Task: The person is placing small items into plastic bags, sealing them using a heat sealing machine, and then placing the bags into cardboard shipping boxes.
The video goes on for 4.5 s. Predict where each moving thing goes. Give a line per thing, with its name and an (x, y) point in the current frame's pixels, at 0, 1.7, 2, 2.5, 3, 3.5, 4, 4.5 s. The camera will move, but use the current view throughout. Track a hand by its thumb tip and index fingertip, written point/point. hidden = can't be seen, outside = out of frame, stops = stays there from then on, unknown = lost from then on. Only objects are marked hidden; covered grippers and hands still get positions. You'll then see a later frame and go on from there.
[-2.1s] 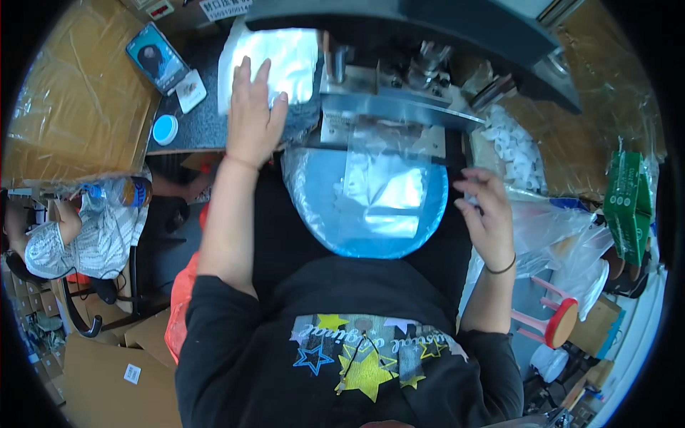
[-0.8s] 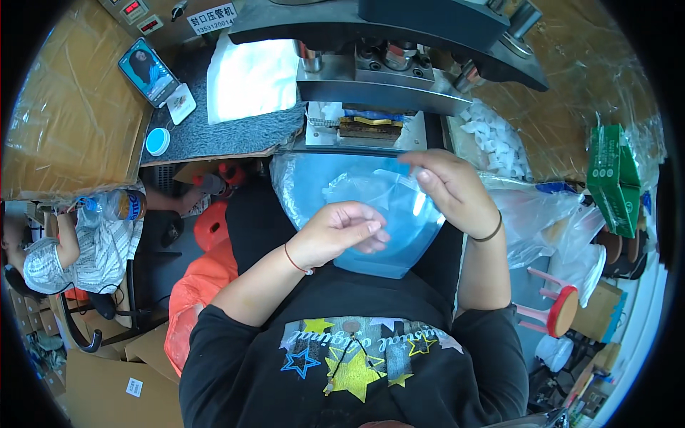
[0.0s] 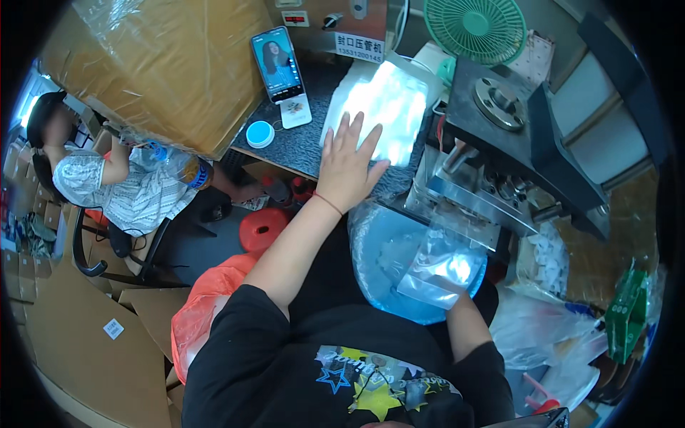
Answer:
clear plastic pouch: hidden (365, 180) (380, 185) (441, 266) (451, 284) (444, 294) (442, 262) (442, 262)
white plastic spout: hidden hidden hidden hidden (482, 267) (471, 257) hidden hidden
left hand: (390, 166)/(380, 135) (368, 190)/(374, 181) (371, 207)/(378, 200) (425, 269)/(431, 273) (431, 294)/(424, 297) (439, 295)/(443, 297) (420, 197)/(411, 182) (376, 226)/(380, 222)
right hand: (416, 290)/(416, 273) (474, 291)/(477, 275) (531, 251)/(538, 235) (534, 245)/(539, 237) (491, 269)/(486, 266) (528, 265)/(530, 249) (528, 261)/(532, 249) (516, 273)/(526, 263)

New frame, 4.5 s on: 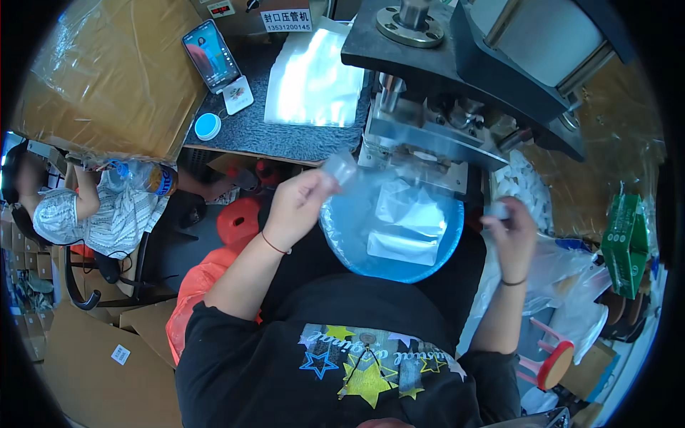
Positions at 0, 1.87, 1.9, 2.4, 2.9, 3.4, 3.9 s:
clear plastic pouch: (345, 173) (416, 216) (416, 216) hidden hidden hidden hidden
clear plastic pouch: hidden hidden hidden hidden (419, 234) (418, 235) (413, 216)
white plastic spout: hidden hidden hidden (538, 213) (436, 197) (435, 181) hidden
left hand: (332, 190)/(336, 185) (340, 81)/(333, 56) (340, 83)/(332, 59) (323, 169)/(318, 136) (399, 237)/(401, 238) (415, 233)/(422, 231) (343, 149)/(321, 120)
right hand: (492, 213)/(501, 201) (514, 218)/(514, 211) (515, 219)/(515, 210) (538, 215)/(541, 207) (441, 204)/(442, 195) (506, 199)/(506, 188) (514, 201)/(518, 188)

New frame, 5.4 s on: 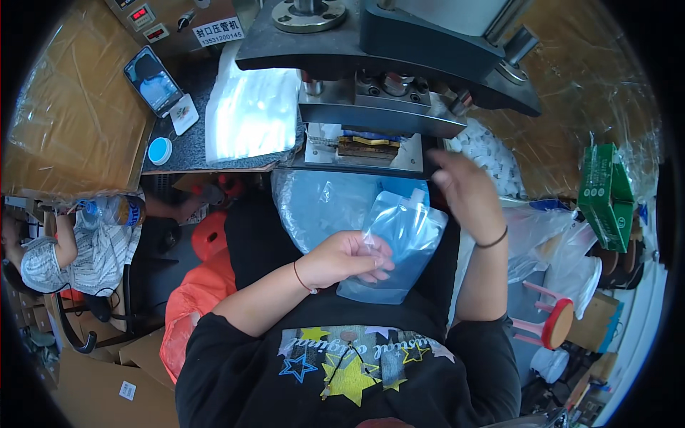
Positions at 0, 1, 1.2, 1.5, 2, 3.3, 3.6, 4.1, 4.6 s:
clear plastic pouch: (396, 248) (369, 212) hidden hidden hidden hidden hidden hidden hidden
clear plastic pouch: hidden (314, 183) (375, 214) (388, 254) (369, 202) hidden hidden hidden hidden
clear plastic pouch: hidden hidden hidden hidden hidden (387, 239) (382, 230) (367, 199) (367, 199)
white plastic spout: hidden hidden (424, 185) (410, 216) hidden hidden hidden hidden hidden
white plastic spout: hidden hidden hidden hidden hidden (415, 198) (397, 177) hidden hidden
left hand: (380, 254)/(388, 253) (294, 194)/(297, 192) (344, 220)/(346, 218) (374, 248)/(383, 248) (359, 194)/(365, 185) (378, 241)/(385, 245) (376, 240)/(384, 238) (301, 145)/(271, 125) (308, 196)/(312, 197)
right hand: (442, 174)/(443, 160) (436, 195)/(433, 185) (417, 195)/(416, 184) (418, 208)/(415, 204) (464, 166)/(466, 150) (420, 189)/(420, 183) (458, 164)/(453, 151) (463, 166)/(463, 154) (438, 186)/(438, 178)

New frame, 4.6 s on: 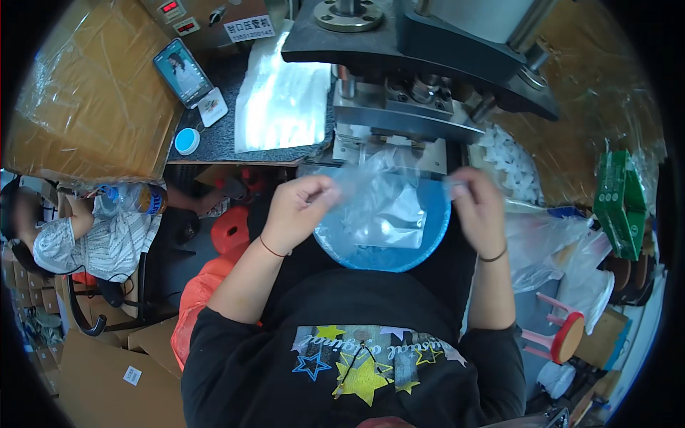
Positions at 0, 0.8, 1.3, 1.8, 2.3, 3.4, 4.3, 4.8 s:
clear plastic pouch: (364, 182) (394, 200) (392, 196) hidden hidden hidden hidden hidden
white plastic spout: (454, 187) (404, 144) hidden hidden hidden hidden hidden hidden
white plastic spout: hidden hidden hidden (422, 179) (414, 160) hidden hidden hidden
left hand: (333, 192)/(336, 193) (388, 203)/(396, 197) (305, 162)/(296, 129) (372, 214)/(374, 215) (395, 213)/(401, 209) (383, 222)/(385, 224) (359, 163)/(344, 145) (332, 190)/(334, 185)
right hand: (459, 186)/(459, 179) (492, 167)/(494, 151) (506, 169)/(509, 154) (432, 185)/(428, 175) (490, 165)/(486, 151) (431, 188)/(432, 180) (493, 171)/(495, 161) (457, 194)/(459, 188)

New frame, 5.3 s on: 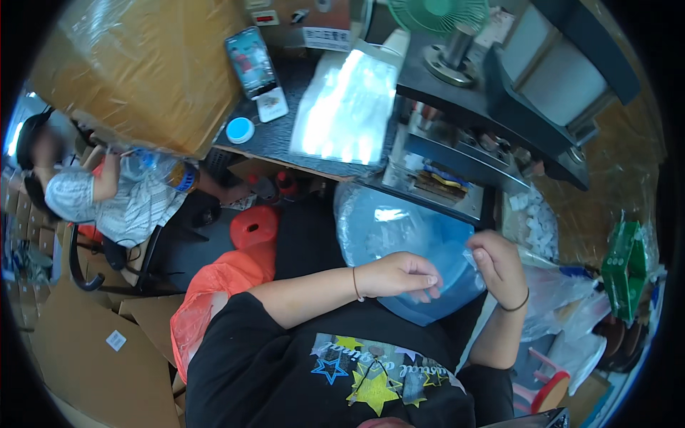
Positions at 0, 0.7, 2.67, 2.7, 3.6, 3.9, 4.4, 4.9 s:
clear plastic pouch: (444, 287) (427, 238) hidden hidden hidden hidden hidden hidden
clear plastic pouch: hidden hidden (447, 288) (448, 292) (427, 236) (427, 236) hidden hidden
clear plastic pouch: hidden hidden hidden hidden hidden (351, 172) (431, 244) (431, 246)
white plastic spout: hidden hidden hidden hidden hidden hidden (459, 213) (450, 197)
left hand: (433, 281)/(437, 285) (395, 180)/(379, 151) (435, 283)/(438, 288) (436, 285)/(439, 291) (403, 196)/(393, 167) (351, 189)/(352, 164) (409, 247)/(410, 250) (420, 251)/(427, 249)
right hand: (480, 245)/(475, 240) (512, 221)/(516, 204) (479, 257)/(481, 249) (478, 258)/(478, 250) (516, 218)/(519, 199) (513, 214)/(514, 199) (470, 222)/(471, 215) (527, 233)/(532, 224)

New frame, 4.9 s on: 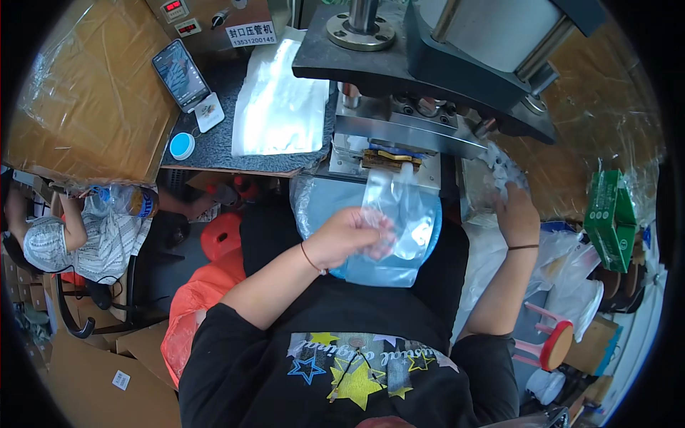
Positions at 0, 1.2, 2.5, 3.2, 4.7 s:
clear plastic pouch: hidden (405, 235) (380, 219) hidden hidden
clear plastic pouch: hidden hidden (320, 174) (401, 247) hidden
white plastic spout: hidden hidden (494, 193) (423, 203) hidden
left hand: (383, 235)/(390, 231) (383, 238)/(389, 242) (302, 190)/(306, 182) (393, 258)/(401, 258) (392, 266)/(400, 265)
right hand: (497, 196)/(502, 186) (433, 210)/(434, 208) (488, 190)/(491, 187) (451, 214)/(456, 196) (432, 222)/(431, 214)

